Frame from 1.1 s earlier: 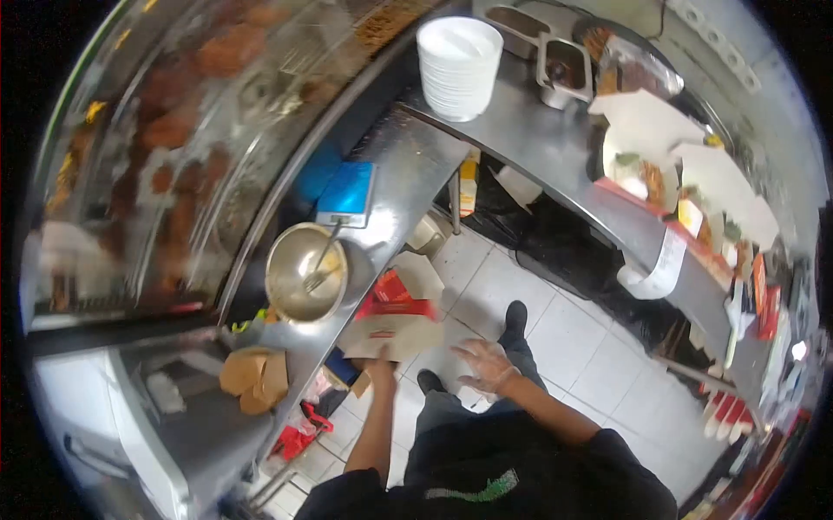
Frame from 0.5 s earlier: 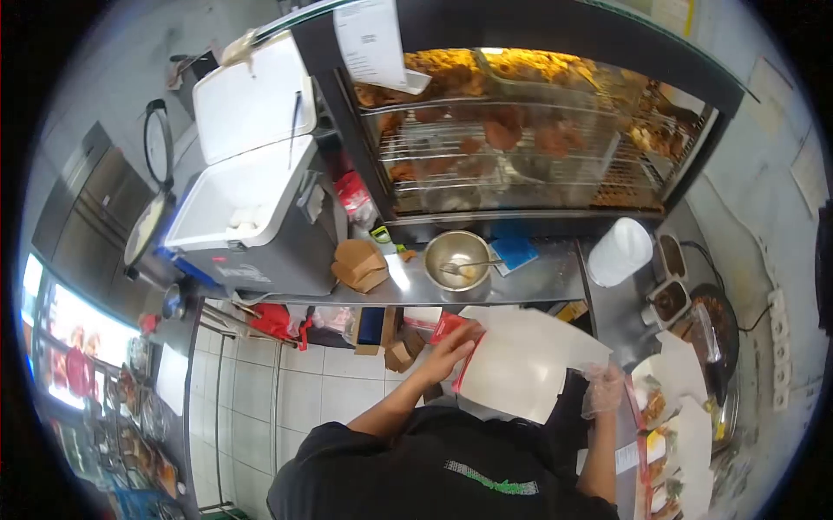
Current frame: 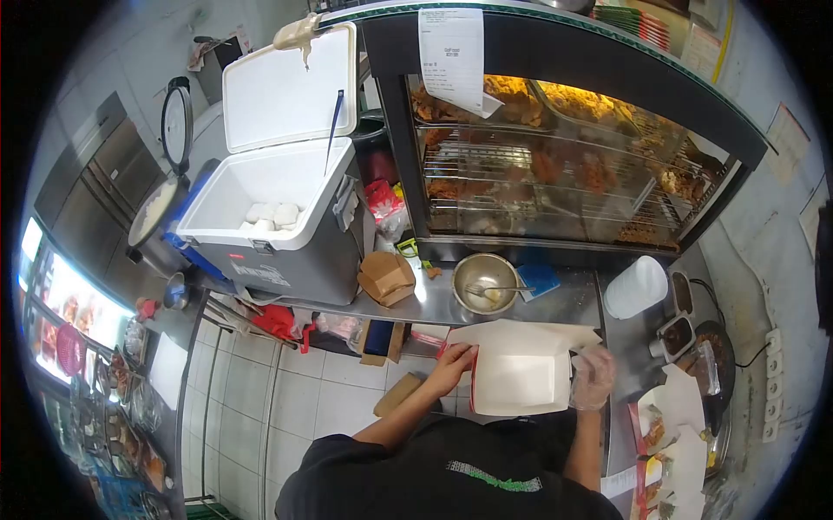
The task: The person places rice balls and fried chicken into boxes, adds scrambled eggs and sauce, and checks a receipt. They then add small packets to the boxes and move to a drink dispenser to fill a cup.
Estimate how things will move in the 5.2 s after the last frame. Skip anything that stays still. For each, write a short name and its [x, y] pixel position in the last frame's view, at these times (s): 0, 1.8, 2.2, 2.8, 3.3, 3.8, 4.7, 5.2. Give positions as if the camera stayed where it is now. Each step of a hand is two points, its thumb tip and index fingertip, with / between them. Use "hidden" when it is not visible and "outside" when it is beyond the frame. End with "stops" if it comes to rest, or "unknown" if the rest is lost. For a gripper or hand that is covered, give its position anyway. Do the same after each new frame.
red and white takeout box: [521, 372] [606, 329] [592, 337] [626, 364] [604, 350] [645, 349] [634, 348] [637, 336]
red and white takeout box: [517, 374] [612, 325] [592, 323] [570, 347] [546, 328] hidden hidden [540, 320]
left hand: [474, 349]/[484, 349] [579, 298]/[585, 298] [552, 305]/[560, 306] [556, 303]/[571, 312] [559, 305]/[576, 311] unknown
right hand: [581, 358]/[588, 347] [660, 321]/[658, 313] [641, 332]/[639, 314] [661, 327]/[658, 314] [667, 330]/[653, 321] [690, 343]/[695, 339] [611, 376]/[618, 362] [566, 368]/[562, 363]

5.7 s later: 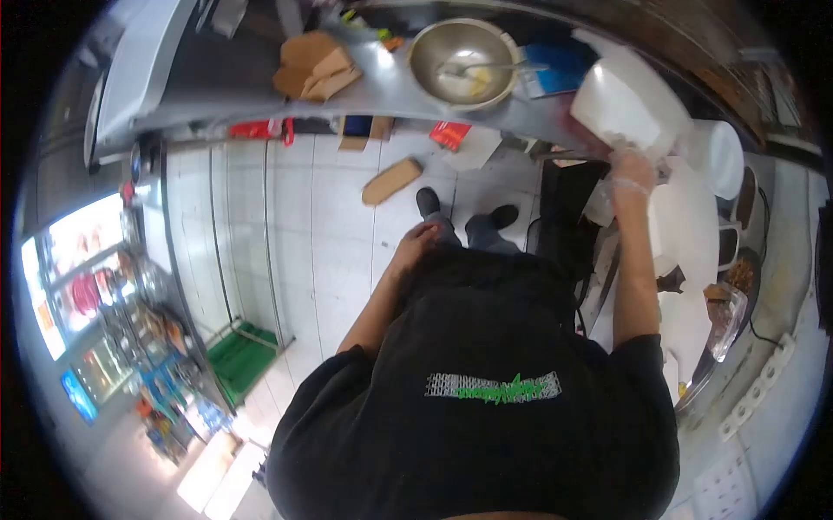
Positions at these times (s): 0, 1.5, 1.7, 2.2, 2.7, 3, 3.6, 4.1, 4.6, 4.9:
red and white takeout box: [627, 104] hidden hidden [628, 148] stops
stack of brown paper boxes: [377, 190] [358, 194] [369, 192] [358, 157] [344, 113] [344, 123] stops
stack of brown paper boxes: [404, 173] [404, 173] [405, 172] [405, 160] [405, 160] [405, 160] [400, 176] [399, 105] [342, 86] hidden
left hand: [435, 229]/[440, 226] [370, 315]/[367, 313] [369, 309]/[368, 309] [361, 303]/[362, 299] [359, 302]/[360, 298] [358, 295]/[357, 293] [353, 290]/[352, 289] [351, 293]/[352, 290] [342, 282]/[342, 279] [301, 244]/[303, 241]
right hand: [620, 157]/[619, 149] [357, 203]/[351, 202] [373, 198]/[371, 197] [374, 164]/[378, 156] [360, 133]/[357, 126] [406, 157]/[411, 144] [415, 172]/[421, 160] [414, 103]/[421, 90] [362, 73]/[364, 74] [311, 133]/[319, 135]

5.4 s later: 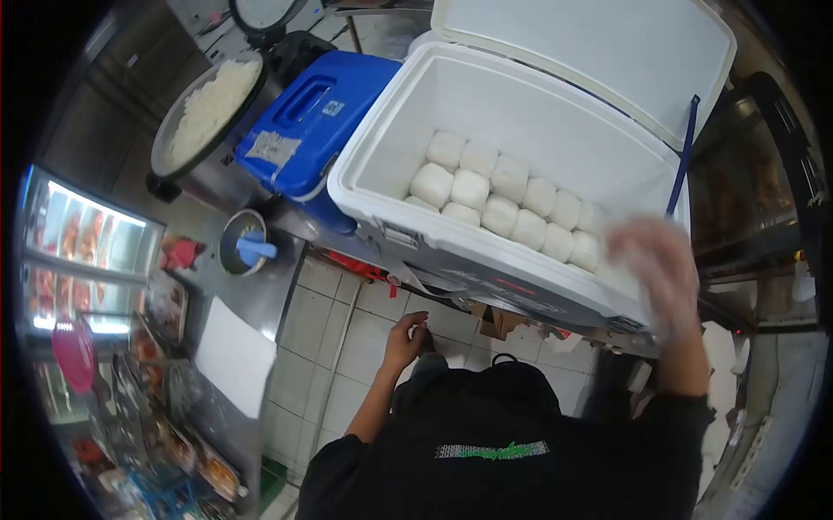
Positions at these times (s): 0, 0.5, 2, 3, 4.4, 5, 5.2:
wrapped rice ball: [510, 177] [508, 174] [221, 170] [232, 249] [673, 457] [712, 409] [703, 395]
wrapped rice ball: hidden hidden [229, 217] [219, 276] [664, 412] [713, 380] [688, 344]
rice cooker lid: [267, 13] [267, 13] [267, 13] [195, 115] [209, 107] stops
left hand: [424, 325]/[425, 316] [400, 333]/[400, 325] [202, 242]/[224, 178] [195, 282]/[216, 235] [672, 418]/[671, 405] [718, 390]/[722, 373] [696, 363]/[699, 345]
right hand: [618, 261]/[596, 235] [496, 180]/[523, 165] [223, 189]/[203, 135] [180, 157]/[159, 138] [682, 462]/[686, 453] [716, 414]/[722, 409] [714, 397]/[715, 390]

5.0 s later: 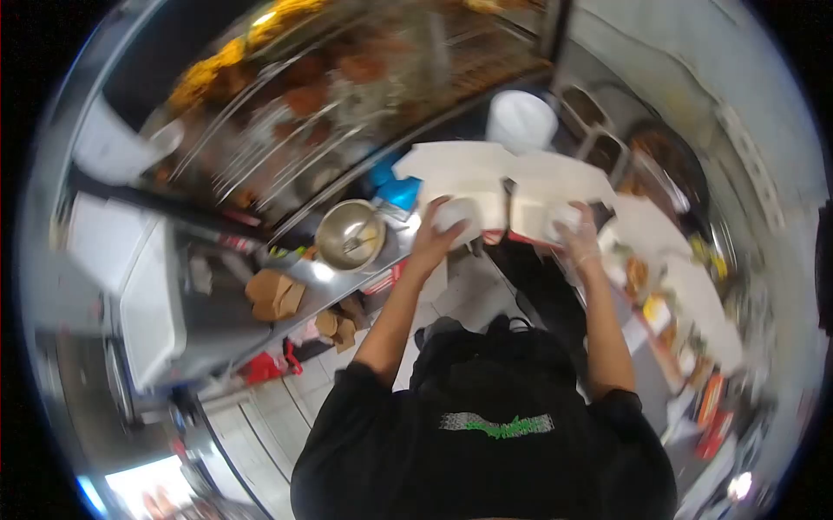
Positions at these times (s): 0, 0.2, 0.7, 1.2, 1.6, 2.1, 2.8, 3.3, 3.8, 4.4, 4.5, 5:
wrapped rice ball: [456, 218] [449, 198] [456, 190] [466, 192] stops
sliding glass warmer door: [280, 136] [280, 136] [280, 136] [280, 136] [280, 136] [261, 144] [375, 64] stops
left hand: [464, 225]/[451, 201] [477, 204]/[465, 184] [469, 197]/[453, 181] [485, 300]/[474, 278] [441, 315]/[442, 305] [284, 172]/[254, 186] [340, 212]/[329, 192] [286, 300]/[287, 289] [303, 298]/[307, 288] [318, 294]/[321, 282] [323, 286]/[328, 277] [406, 270]/[415, 261]
right hand: [556, 229]/[570, 208] [553, 203]/[553, 193] [565, 198]/[567, 194] [454, 222]/[466, 186] [472, 199]/[463, 172] [398, 186]/[393, 194] [233, 177]/[221, 153] [236, 121]/[233, 96] [226, 139]/[228, 111] [209, 157]/[220, 128] [206, 162]/[220, 135] [406, 199]/[397, 161]

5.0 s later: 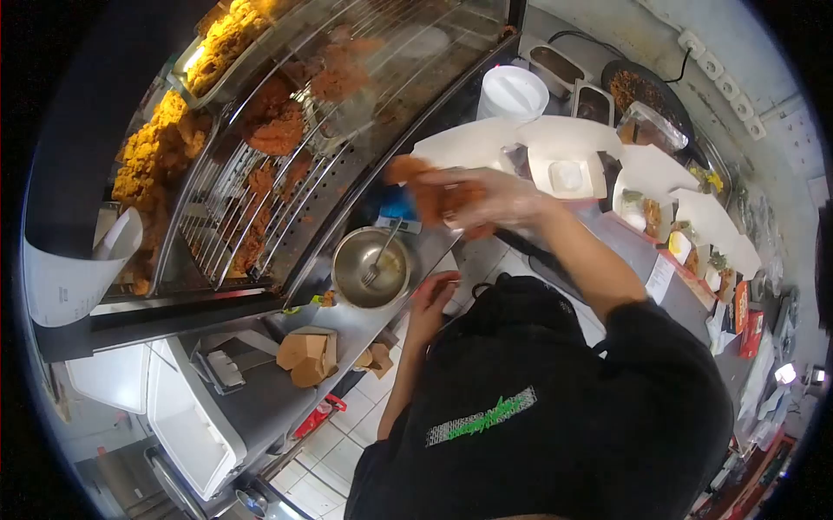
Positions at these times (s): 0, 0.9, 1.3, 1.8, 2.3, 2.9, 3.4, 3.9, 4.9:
sliding glass warmer door: [377, 84] [377, 84] [377, 84] outside [346, 54] [230, 224] [236, 191] stops
fried chicken drumstick: [419, 182] [505, 174] stops
fried chicken piece: [462, 208] [593, 170] stops
paper order receipt: [75, 276] [75, 276] [75, 276] [75, 276] [75, 276] [75, 276] [116, 208] [545, 184] [562, 219]
left hand: [453, 288]/[456, 275] [469, 198]/[485, 198] [424, 220]/[424, 211] [413, 87]/[417, 45] [350, 139]/[353, 97] [249, 289]/[203, 283] [88, 212]/[47, 219] [554, 193]/[524, 134] [563, 236]/[560, 213]
right hand: [457, 223]/[423, 180] [580, 178]/[594, 159] [543, 195]/[540, 188] [477, 247]/[473, 241] [470, 247]/[463, 238] [444, 276]/[438, 270] [556, 225]/[559, 216] [580, 209]/[582, 201] [584, 184]/[584, 182]

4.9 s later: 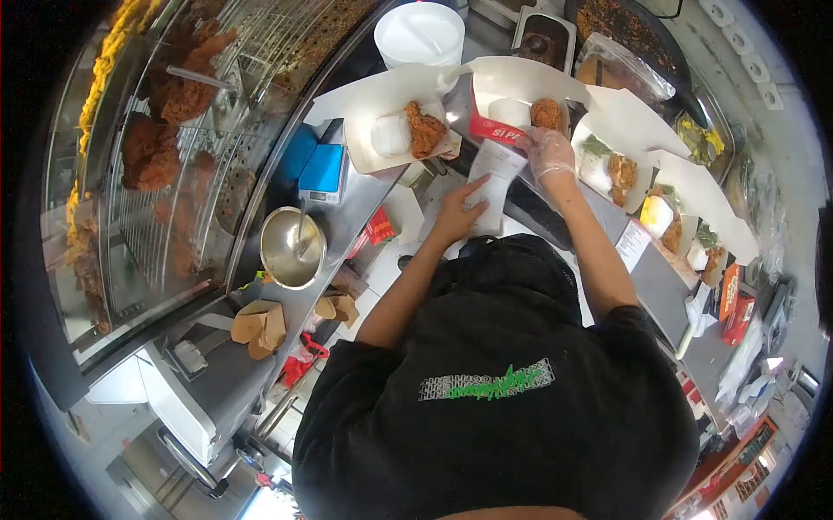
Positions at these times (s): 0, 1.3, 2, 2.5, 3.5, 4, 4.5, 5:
paper order receipt: [492, 182] [492, 156] stops
small green packet: hidden hidden hidden hidden [780, 286] [514, 223] [347, 126] hidden
small green packet: hidden hidden hidden hidden [781, 290] [598, 220] [550, 126] [513, 208]
left hand: [489, 204]/[488, 175] [433, 269]/[432, 262] [502, 291]/[500, 284] [511, 291]/[513, 282] [508, 263]/[511, 249] [507, 229]/[508, 212] [363, 130]/[336, 119] [505, 193]/[497, 180]
right hand: [522, 139]/[524, 136] [696, 267]/[695, 257] [754, 230]/[753, 221] [761, 222]/[762, 211] [776, 272]/[777, 266] [589, 229]/[579, 188] [543, 132]/[545, 104] [522, 225]/[518, 201]

